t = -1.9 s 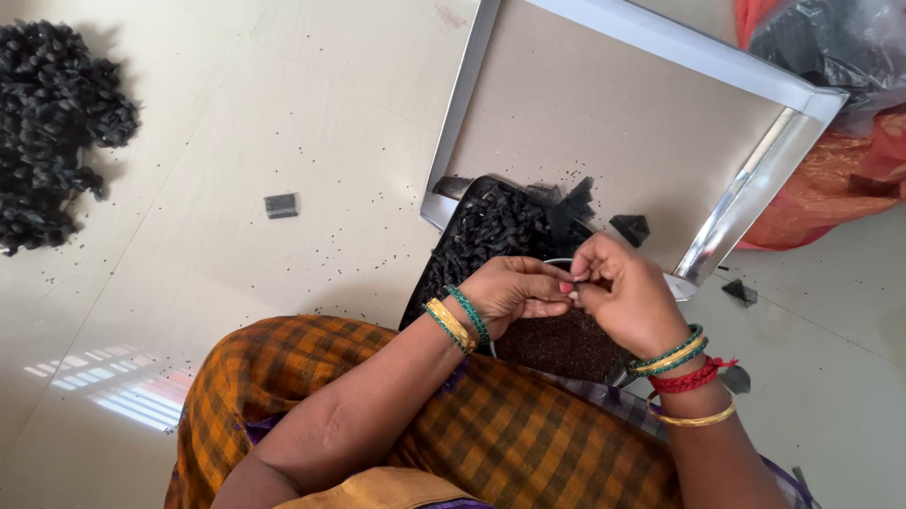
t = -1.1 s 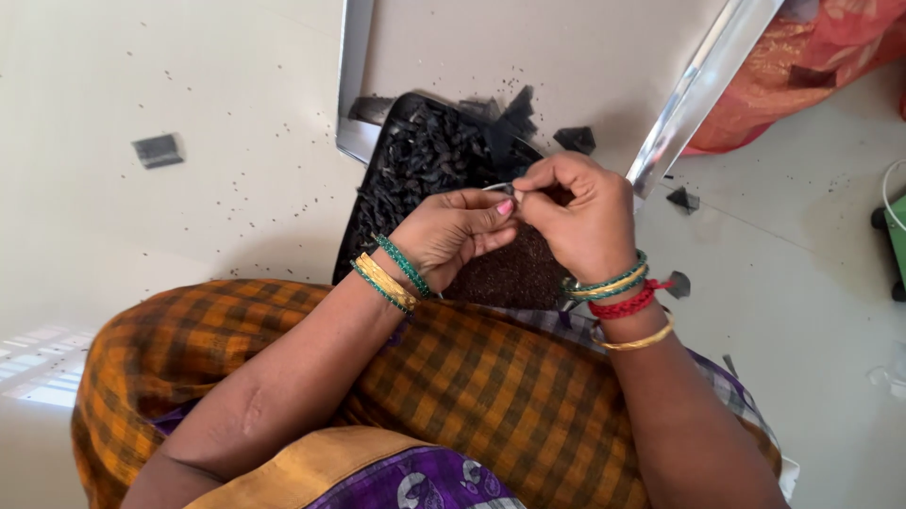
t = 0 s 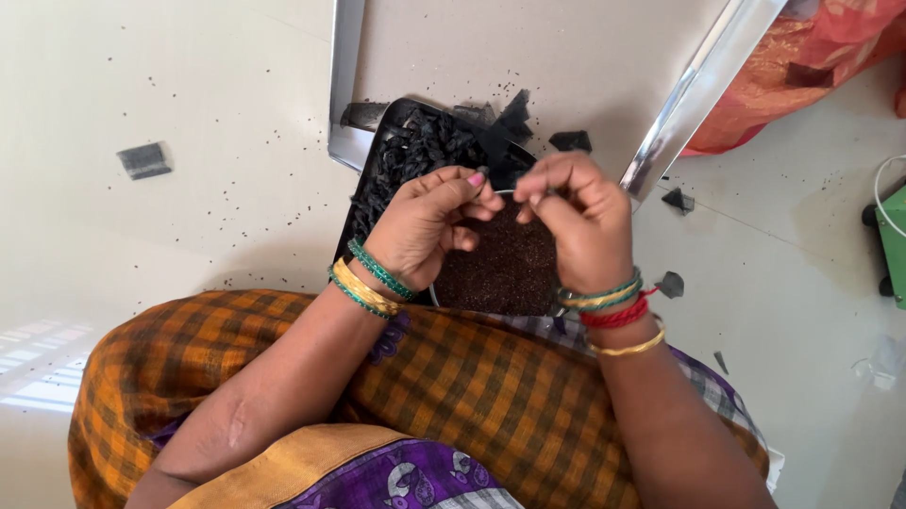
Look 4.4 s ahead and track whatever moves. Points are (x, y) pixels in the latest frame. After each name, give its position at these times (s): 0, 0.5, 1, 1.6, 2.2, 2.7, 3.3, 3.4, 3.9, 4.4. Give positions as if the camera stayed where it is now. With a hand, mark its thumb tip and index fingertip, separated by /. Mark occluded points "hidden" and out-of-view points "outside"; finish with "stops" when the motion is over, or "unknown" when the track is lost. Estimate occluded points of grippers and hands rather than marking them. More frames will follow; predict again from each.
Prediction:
small black mesh cloth piece: (483, 173) (482, 197) (479, 191) (484, 197) (495, 197) (485, 209) hidden hidden hidden hidden
left hand: (473, 179)/(487, 187) (483, 210)/(486, 207) (478, 197)/(482, 210) (476, 203)/(473, 209) (484, 204)/(484, 221) (479, 219)/(480, 232) (454, 185)/(436, 183) (456, 182)/(437, 181) (440, 142)/(445, 159) (442, 157)/(444, 153)
right hand: (535, 190)/(524, 198) (498, 216)/(481, 189) (490, 187)/(497, 185) (493, 180)/(498, 204) (499, 203)/(488, 185) (492, 202)/(499, 211) (506, 173)/(510, 168) (485, 183)/(490, 159) (472, 194)/(478, 145) (493, 249)/(496, 244)

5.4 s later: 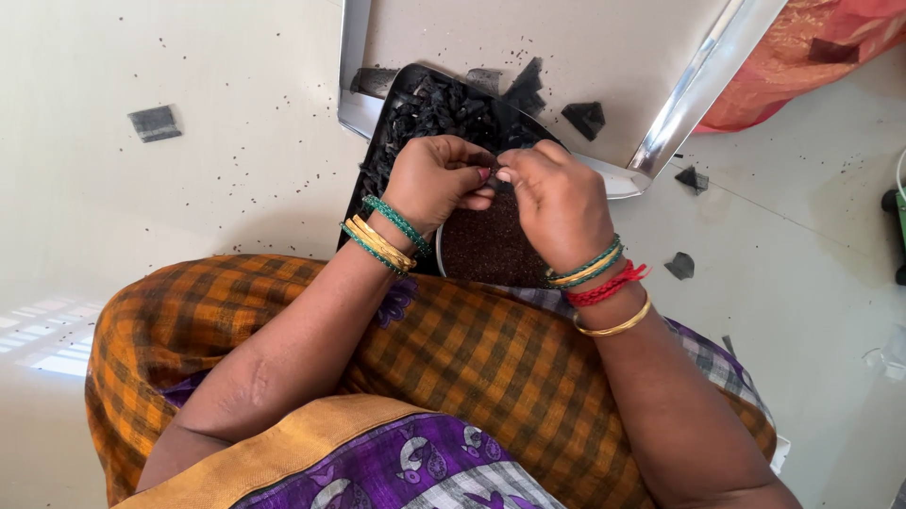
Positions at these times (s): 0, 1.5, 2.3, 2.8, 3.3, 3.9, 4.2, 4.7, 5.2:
small black mesh cloth piece: (495, 167) (507, 178) (511, 166) (512, 174) (512, 170) (506, 160) (491, 146) (507, 165) (498, 180)
left hand: (486, 170)/(493, 161) (485, 171)/(491, 159) (502, 171)/(500, 163) (499, 186)/(496, 124) (492, 176)/(480, 144) (504, 171)/(523, 158) (488, 151)/(506, 145) (501, 175)/(511, 178) (499, 185)/(502, 198)
right hand: (507, 169)/(504, 162) (527, 172)/(527, 162) (514, 174)/(516, 166) (522, 176)/(513, 153) (526, 169)/(521, 163) (519, 162)/(521, 155) (513, 168)/(509, 161) (519, 182)/(505, 145) (515, 177)/(509, 163)

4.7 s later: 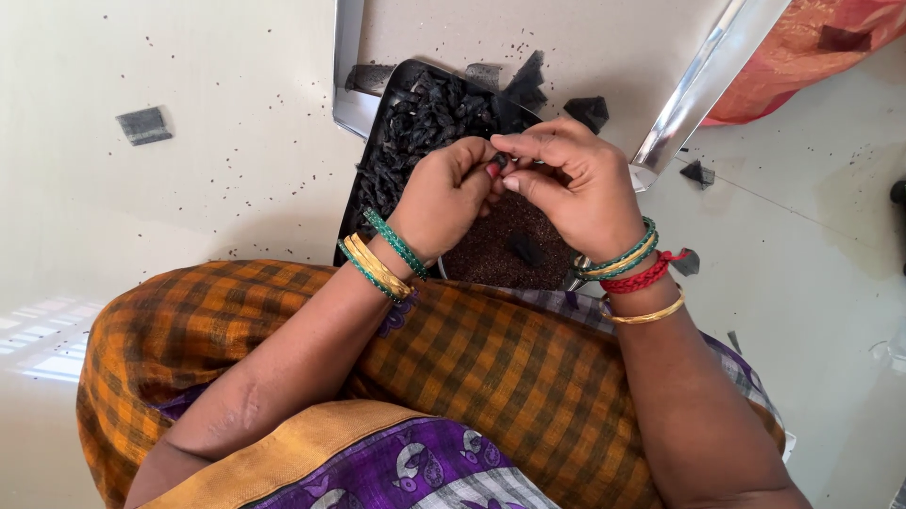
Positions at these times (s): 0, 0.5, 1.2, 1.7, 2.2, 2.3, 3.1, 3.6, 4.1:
small black mesh cloth piece: (501, 161) (491, 176) (499, 166) (515, 176) (506, 178) (502, 176) hidden hidden hidden
small black mesh cloth piece: (484, 75) (484, 75) (484, 75) (484, 75) (484, 75) (484, 75) (484, 75) (484, 75) (470, 104)
left hand: (495, 170)/(505, 174) (492, 181)/(496, 195) (497, 168)/(500, 185) (509, 183)/(506, 178) (503, 178)/(499, 196) (502, 179)/(498, 196) (480, 166)/(467, 173) (458, 146)/(446, 140) (468, 112)/(461, 107)
right hand: (513, 179)/(499, 141) (510, 173)/(503, 160) (507, 163)/(517, 167) (521, 142)/(521, 193) (516, 174)/(514, 174) (512, 172)/(516, 177) (520, 146)/(517, 190) (468, 138)/(467, 93) (509, 143)/(497, 114)

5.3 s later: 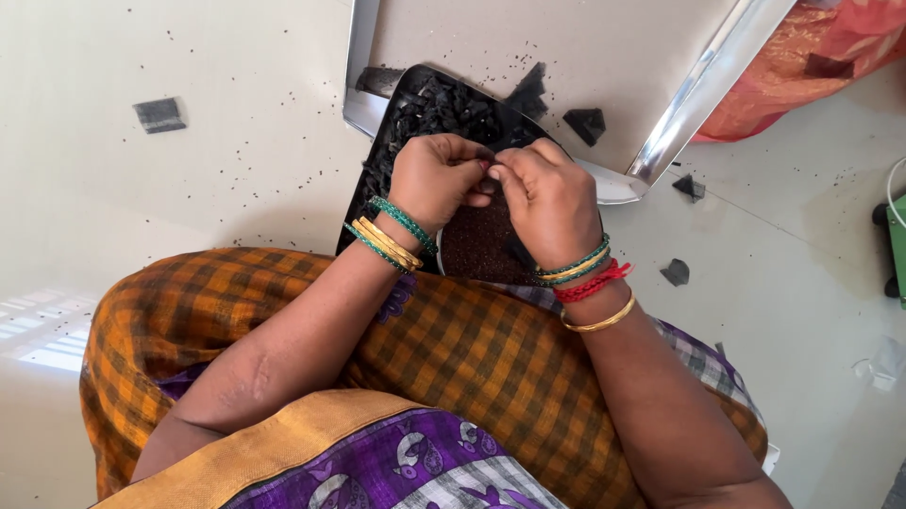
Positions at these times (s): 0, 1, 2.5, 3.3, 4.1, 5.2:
small black mesh cloth piece: (490, 164) (500, 171) (495, 170) (506, 163) (519, 177) hidden
left hand: (482, 164)/(490, 158) (484, 171)/(485, 158) (485, 170)/(483, 143) (497, 173)/(511, 173) (511, 182)/(514, 190) (507, 188)/(501, 184)
right hand: (500, 166)/(502, 157) (520, 167)/(514, 155) (503, 182)/(500, 159) (515, 162)/(528, 159) (533, 177)/(524, 148) (522, 154)/(515, 188)

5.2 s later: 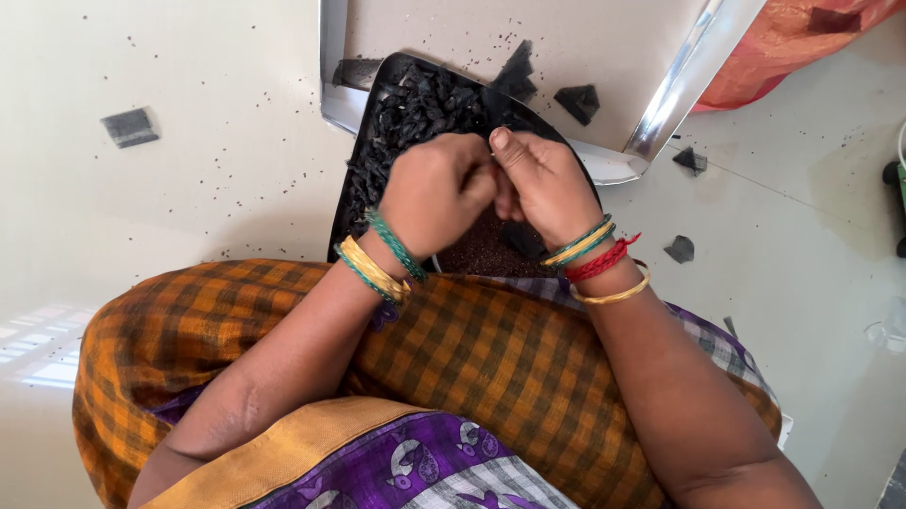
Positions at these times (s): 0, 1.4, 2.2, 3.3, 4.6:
left hand: (488, 170)/(482, 166) (453, 152)/(450, 122) (473, 138)/(471, 137) (472, 145)/(476, 131) (476, 146)/(476, 129)
right hand: (501, 132)/(496, 170) (498, 151)/(500, 126) (500, 145)/(496, 131) (499, 139)/(473, 157) (501, 148)/(479, 155)

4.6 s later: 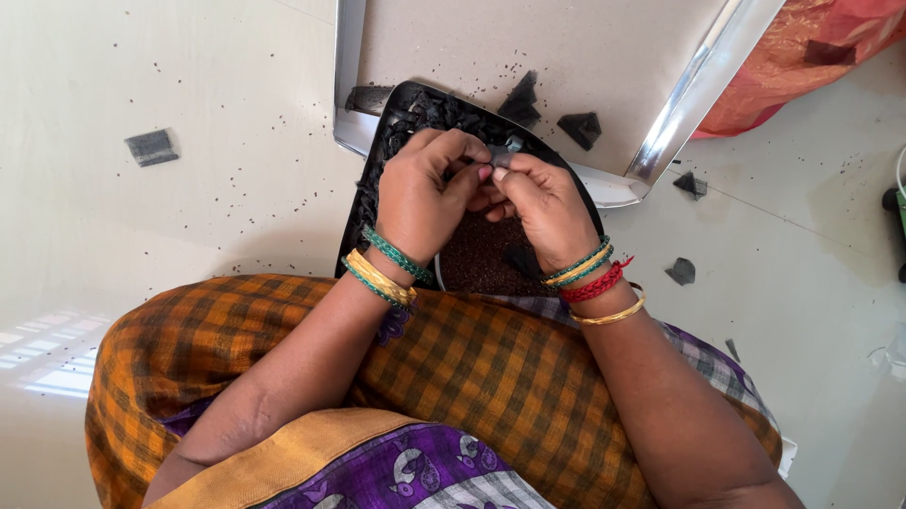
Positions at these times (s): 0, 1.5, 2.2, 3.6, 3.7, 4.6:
small black mesh cloth piece: (498, 158) (485, 164) (490, 171) (503, 188) (501, 181) (492, 165)
left hand: (479, 170)/(480, 154) (464, 155)/(470, 142) (472, 169)/(476, 161) (471, 176)/(480, 164) (470, 176)/(479, 164) (486, 179)/(485, 161)
right hand: (503, 171)/(482, 178) (500, 180)/(513, 185) (493, 190)/(502, 195) (498, 216)/(482, 125) (493, 203)/(484, 145) (503, 177)/(501, 166)

